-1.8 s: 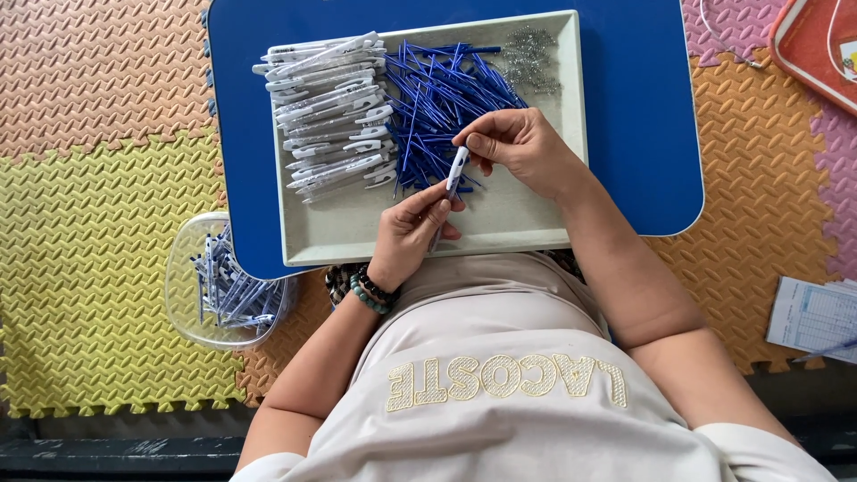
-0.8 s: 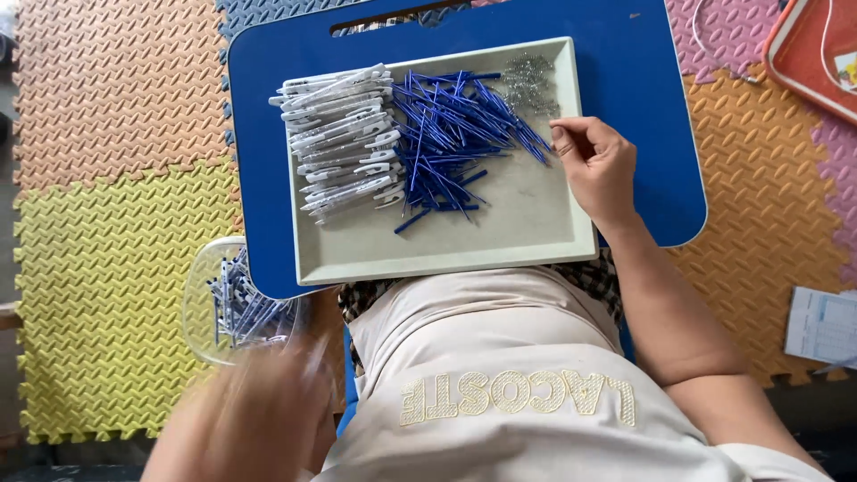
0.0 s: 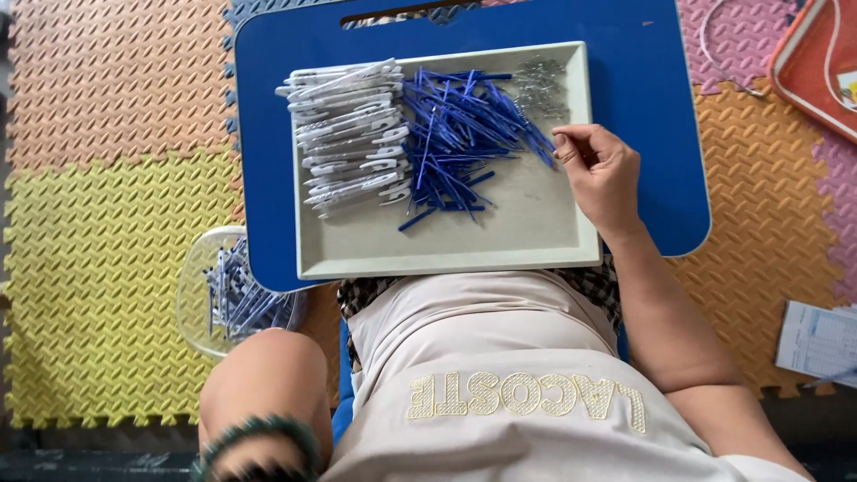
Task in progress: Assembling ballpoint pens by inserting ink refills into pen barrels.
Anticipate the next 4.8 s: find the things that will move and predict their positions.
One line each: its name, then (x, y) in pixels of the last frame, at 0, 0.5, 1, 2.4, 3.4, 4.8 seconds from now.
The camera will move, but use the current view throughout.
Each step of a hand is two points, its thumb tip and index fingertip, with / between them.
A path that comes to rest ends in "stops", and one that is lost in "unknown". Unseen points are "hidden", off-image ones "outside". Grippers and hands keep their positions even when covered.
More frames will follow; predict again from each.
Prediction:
white pen barrel: hidden hidden hidden (462, 208) (435, 200) (437, 206)
left hand: (114, 389)/(136, 380) (143, 282)/(149, 288) (196, 246)/(180, 236) (460, 223)/(459, 191) (440, 215)/(437, 183) (439, 220)/(437, 189)
right hand: (556, 135)/(552, 136) (557, 121)/(557, 118) (545, 115)/(542, 110) (466, 181)/(471, 167) (473, 172)/(465, 140) (484, 200)/(482, 188)

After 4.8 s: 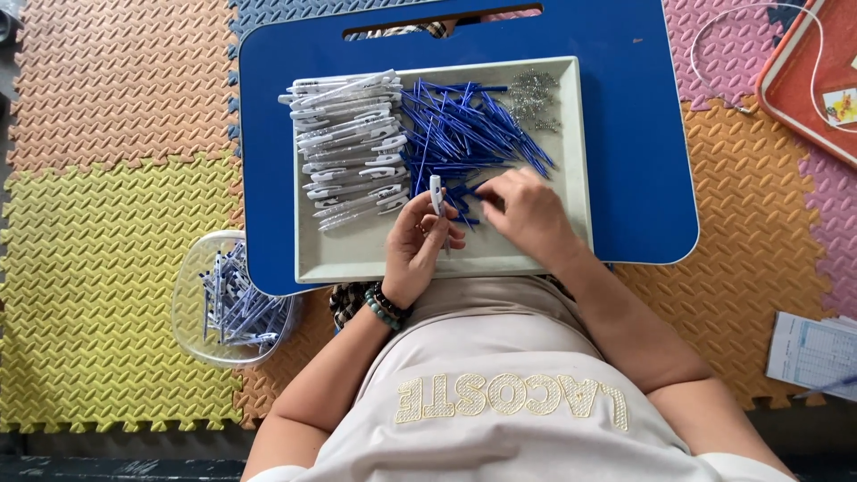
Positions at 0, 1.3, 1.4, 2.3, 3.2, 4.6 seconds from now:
white pen barrel: (439, 206) (459, 214) (459, 210) (460, 204) (461, 204) (441, 208)
left hand: (440, 220)/(440, 190) (458, 228)/(461, 196) (457, 227)/(460, 196) (456, 220)/(458, 200) (456, 220)/(458, 201) (432, 211)/(443, 192)
right hand: (484, 204)/(483, 191) (474, 158)/(479, 143) (472, 154)/(479, 139) (477, 162)/(476, 161) (475, 165)/(473, 165) (558, 140)/(542, 140)

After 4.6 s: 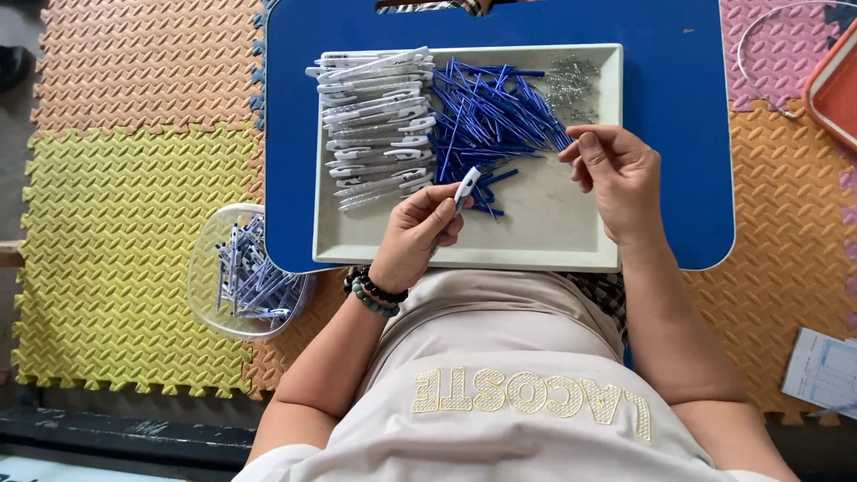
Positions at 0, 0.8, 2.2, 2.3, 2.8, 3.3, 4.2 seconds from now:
small metal spring: hidden hidden hidden (549, 131) (495, 174) hidden hidden
left hand: (449, 200)/(461, 181) (209, 250)/(192, 238) (467, 214)/(465, 194) (479, 219)/(479, 197) (480, 217)/(482, 194) (481, 221)/(483, 199) (468, 219)/(471, 196)
right hand: (586, 134)/(570, 133) (598, 125)/(597, 116) (569, 117)/(571, 114) (546, 130)/(554, 124) (495, 178)/(502, 167) (497, 183)/(494, 181) (487, 180)/(467, 182)

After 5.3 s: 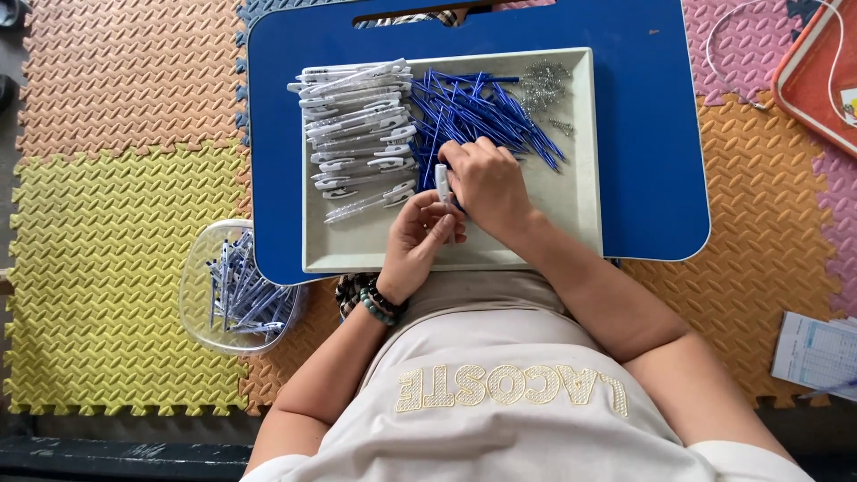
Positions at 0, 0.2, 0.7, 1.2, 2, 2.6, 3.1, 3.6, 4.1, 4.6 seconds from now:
white pen barrel: (445, 193) (447, 194) (455, 195) (464, 203) (447, 195) (461, 201) (468, 204) stops
thin blue ink refill: hidden hidden (512, 135) (484, 147) hidden hidden hidden hidden hidden hidden
left hand: (447, 219)/(447, 195) (450, 218)/(449, 195) (456, 225)/(458, 198) (460, 230)/(463, 202) (449, 216)/(451, 191) (458, 223)/(460, 196) (461, 228)/(465, 201) stops
right hand: (449, 172)/(453, 163) (455, 173)/(466, 167) (493, 119)/(499, 93) (488, 127)/(497, 104) (487, 193)/(493, 188) (504, 166)/(502, 166) (496, 146)/(497, 135) (498, 149)/(504, 136) (494, 151)/(492, 148) (486, 163)/(485, 162)

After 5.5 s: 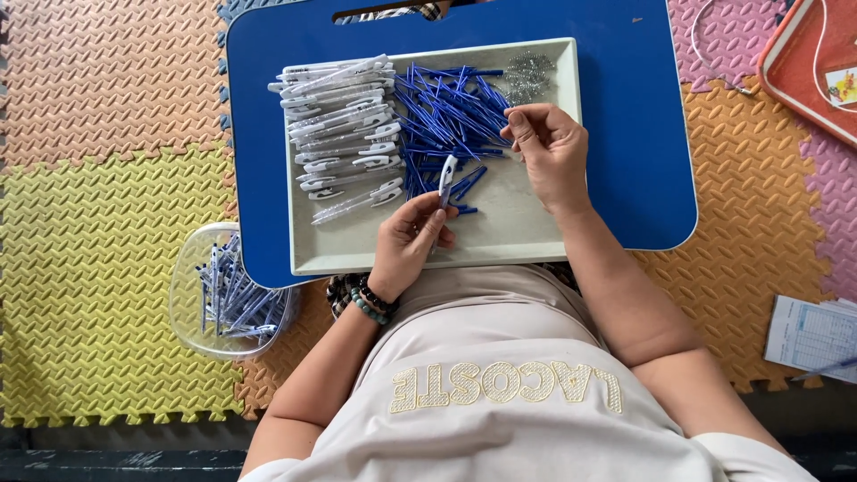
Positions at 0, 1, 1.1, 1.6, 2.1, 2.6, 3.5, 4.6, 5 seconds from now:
white pen barrel: (358, 199) (358, 199) (358, 199) (362, 198) (366, 187) (447, 199) (434, 194) (449, 200) (454, 205)
thin blue ink refill: hidden hidden hidden hidden hidden hidden hidden (510, 156) (475, 152)
left hand: (437, 214)/(442, 194) (189, 281)/(175, 275) (188, 259)/(167, 244) (358, 208)/(361, 193) (382, 200)/(379, 181) (450, 220)/(450, 193) (442, 217)/(439, 185) (450, 223)/(449, 196) (451, 226)/(452, 199)
right hand: (513, 112)/(507, 114) (546, 109)/(548, 108) (543, 121)/(544, 115) (536, 123)/(539, 119) (537, 116)/(535, 111) (456, 168)/(463, 153) (480, 152)/(481, 144) (560, 141)/(582, 116) (488, 130)/(496, 105)

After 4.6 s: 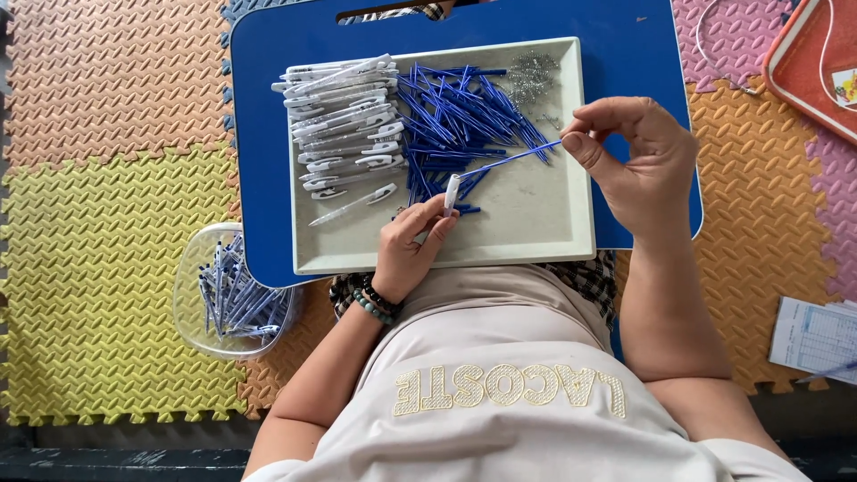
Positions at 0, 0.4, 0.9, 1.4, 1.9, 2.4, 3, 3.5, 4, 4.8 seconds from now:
thin blue ink refill: (512, 157) (476, 153) hidden hidden hidden hidden hidden hidden hidden hidden
short blue pen plunger: hidden hidden (472, 184) (478, 164) (476, 156) (471, 149) (473, 159) hidden hidden hidden
right hand: (562, 141)/(584, 116) (489, 131)/(496, 106) (478, 176)/(484, 171) (497, 158)/(490, 154) (476, 151)/(484, 133) (475, 136)/(475, 124) (472, 154)/(473, 148) (472, 160)/(473, 156) (471, 156)/(477, 160) (475, 153)/(492, 170)

